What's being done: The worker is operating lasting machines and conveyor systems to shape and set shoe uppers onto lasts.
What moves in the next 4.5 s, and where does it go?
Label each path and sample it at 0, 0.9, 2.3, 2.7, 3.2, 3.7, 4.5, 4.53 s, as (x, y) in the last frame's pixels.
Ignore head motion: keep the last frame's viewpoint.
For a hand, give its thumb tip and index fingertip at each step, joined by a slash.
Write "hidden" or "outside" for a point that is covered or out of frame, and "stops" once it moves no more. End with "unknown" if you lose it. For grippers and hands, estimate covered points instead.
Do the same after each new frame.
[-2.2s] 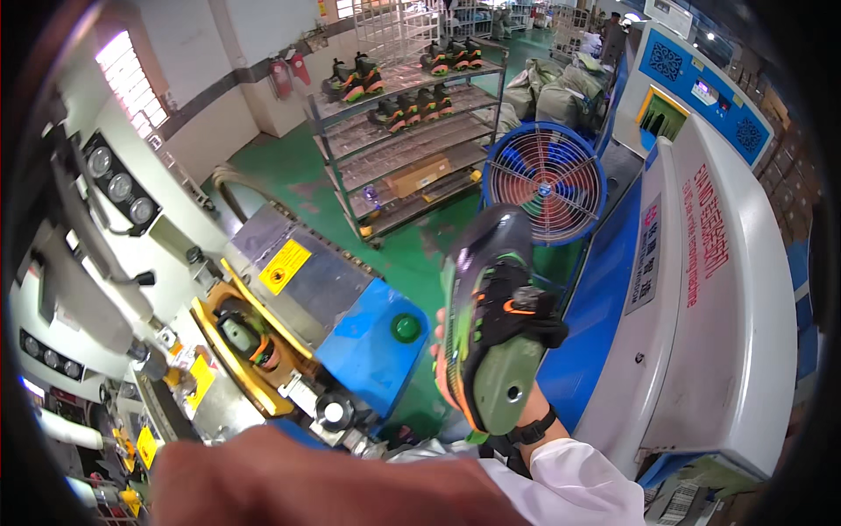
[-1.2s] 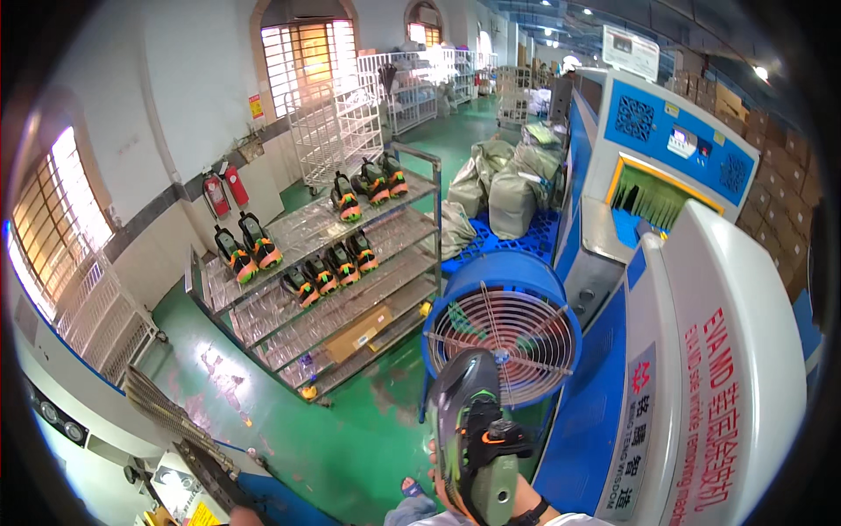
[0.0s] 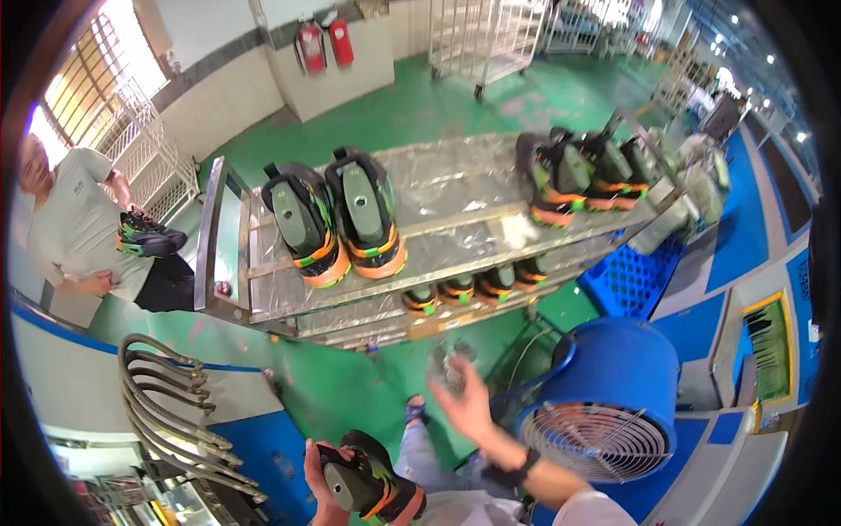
black and green shoe on last: (372, 480) (414, 510) outside hidden hidden hidden hidden hidden
black and green shoe on last: (419, 299) (476, 457) outside hidden hidden hidden hidden hidden
left hand: (306, 443)/(332, 451) (354, 493)/(375, 491) unknown
right hand: (433, 387)/(451, 363) (489, 469)/(496, 440) outside outside outside unknown

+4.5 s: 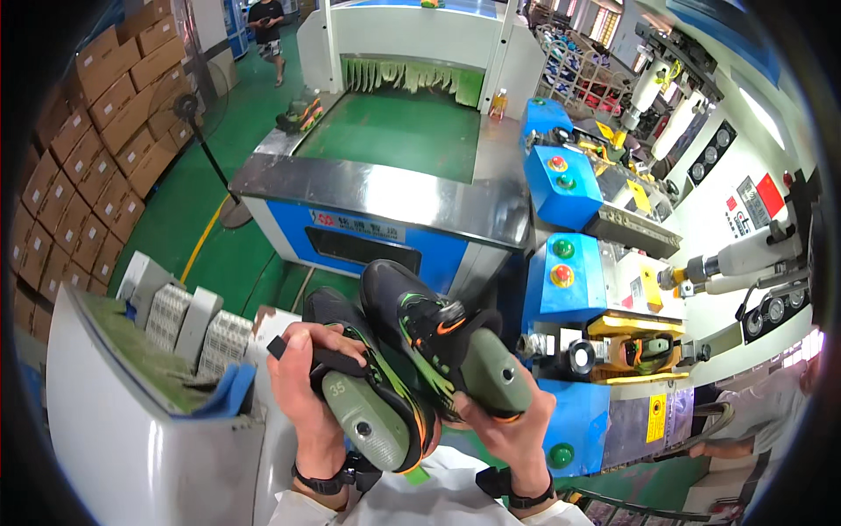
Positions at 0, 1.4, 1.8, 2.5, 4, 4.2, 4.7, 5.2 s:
black and green shoe on last: (365, 388) (348, 111) (262, 193) (227, 274) (192, 326) (192, 326) hidden hidden
black and green shoe on last: (443, 342) (393, 110) (268, 165) (145, 312) (129, 282) (129, 282) hidden hidden
left hand: (296, 335)/(333, 340) (334, 95)/(349, 100) (234, 187)/(246, 187) (206, 264)/(211, 262) (280, 223)/(274, 232) (375, 237)/(367, 244) (471, 254)/(469, 261) (455, 258)/(453, 259)
right hand: (463, 398)/(490, 357) (421, 144)/(428, 143) (300, 182)/(304, 180) (148, 312)/(140, 309) (235, 263)/(218, 283) (396, 302)/(397, 312) (567, 258)/(581, 258) (530, 237)/(535, 236)

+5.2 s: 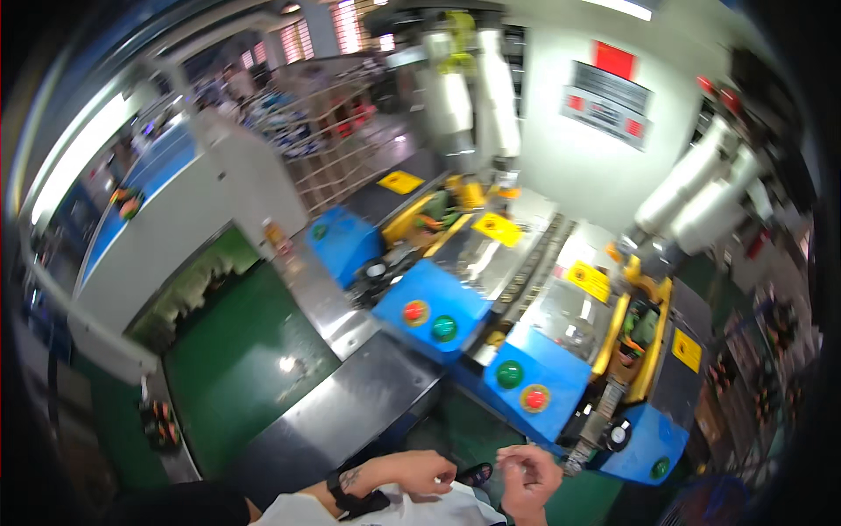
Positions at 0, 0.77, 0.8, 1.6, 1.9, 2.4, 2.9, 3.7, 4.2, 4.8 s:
black and green shoe on last: hidden hidden hidden hidden hidden (278, 377) (358, 409) (354, 410) (336, 390) (313, 360)
left hand: (448, 489)/(444, 483) (268, 447)/(257, 444) (266, 444)/(255, 441) (259, 390)/(245, 381) (260, 392)/(248, 384) (241, 398)/(237, 395) (310, 446)/(279, 427) unknown
right hand: (511, 459)/(512, 452) (301, 402)/(303, 400) (294, 401)/(297, 400) (239, 261)/(235, 251) (239, 275)/(237, 266) (282, 401)/(292, 382) (323, 424)/(322, 413) (334, 430)/(327, 413) (328, 403)/(307, 379) (330, 418)/(348, 373)

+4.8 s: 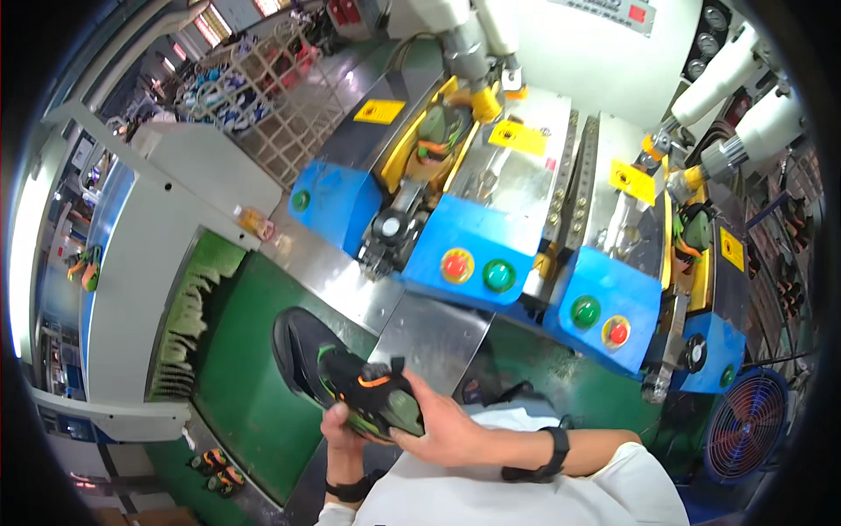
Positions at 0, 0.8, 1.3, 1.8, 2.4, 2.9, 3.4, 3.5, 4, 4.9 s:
black and green shoe on last: (344, 377) (452, 227) (409, 153) (446, 130) (422, 128) stops
black and green shoe on last: (440, 131) (438, 139) (303, 234) (302, 352) (322, 339) (364, 432) outside outside outside (289, 471)
black and green shoe on last: (225, 481) (225, 481) (225, 481) (225, 481) (225, 481) (225, 481) (225, 481) (225, 481) (222, 475) outside
left hand: (336, 408)/(366, 371) (444, 141)/(441, 126) (340, 367)/(337, 343) (281, 386)/(288, 389) (315, 381)/(313, 364) (351, 468)/(345, 442) outside outside outside (283, 510)/(286, 464)
right hand: (393, 443)/(392, 379) (487, 314)/(516, 275) (453, 159)/(450, 152) (443, 142)/(460, 137) (485, 284)/(492, 229) (465, 429)/(456, 405) (410, 414)/(409, 400) (343, 435)/(338, 420) (228, 477)/(217, 468) outside/(425, 525)

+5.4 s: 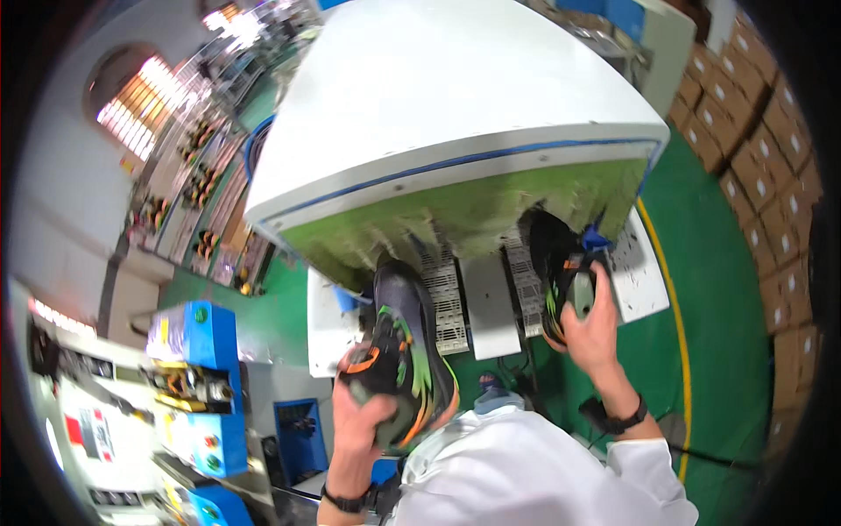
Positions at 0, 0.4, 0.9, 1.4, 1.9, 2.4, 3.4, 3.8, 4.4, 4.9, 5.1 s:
black and green shoe on last: (401, 355) (413, 292) (413, 292) hidden hidden hidden hidden hidden hidden hidden hidden
black and green shoe on last: (562, 279) (555, 255) (423, 349) hidden hidden hidden hidden hidden hidden hidden hidden
black and green shoe on last: (177, 384) (177, 384) (177, 384) (177, 384) (188, 360) (203, 407) (485, 524) stops
left hand: (391, 401)/(371, 345) (406, 334)/(385, 301) (351, 499)/(332, 489) (396, 521)/(385, 524) (301, 488)/(299, 488) (298, 501)/(293, 503) outside outside outside outside outside
right hand: (570, 308)/(593, 266) (570, 279)/(589, 247) (320, 501)/(308, 503) (198, 424)/(195, 423) (179, 362)/(179, 349) (182, 396)/(183, 391) outside outside outside outside outside

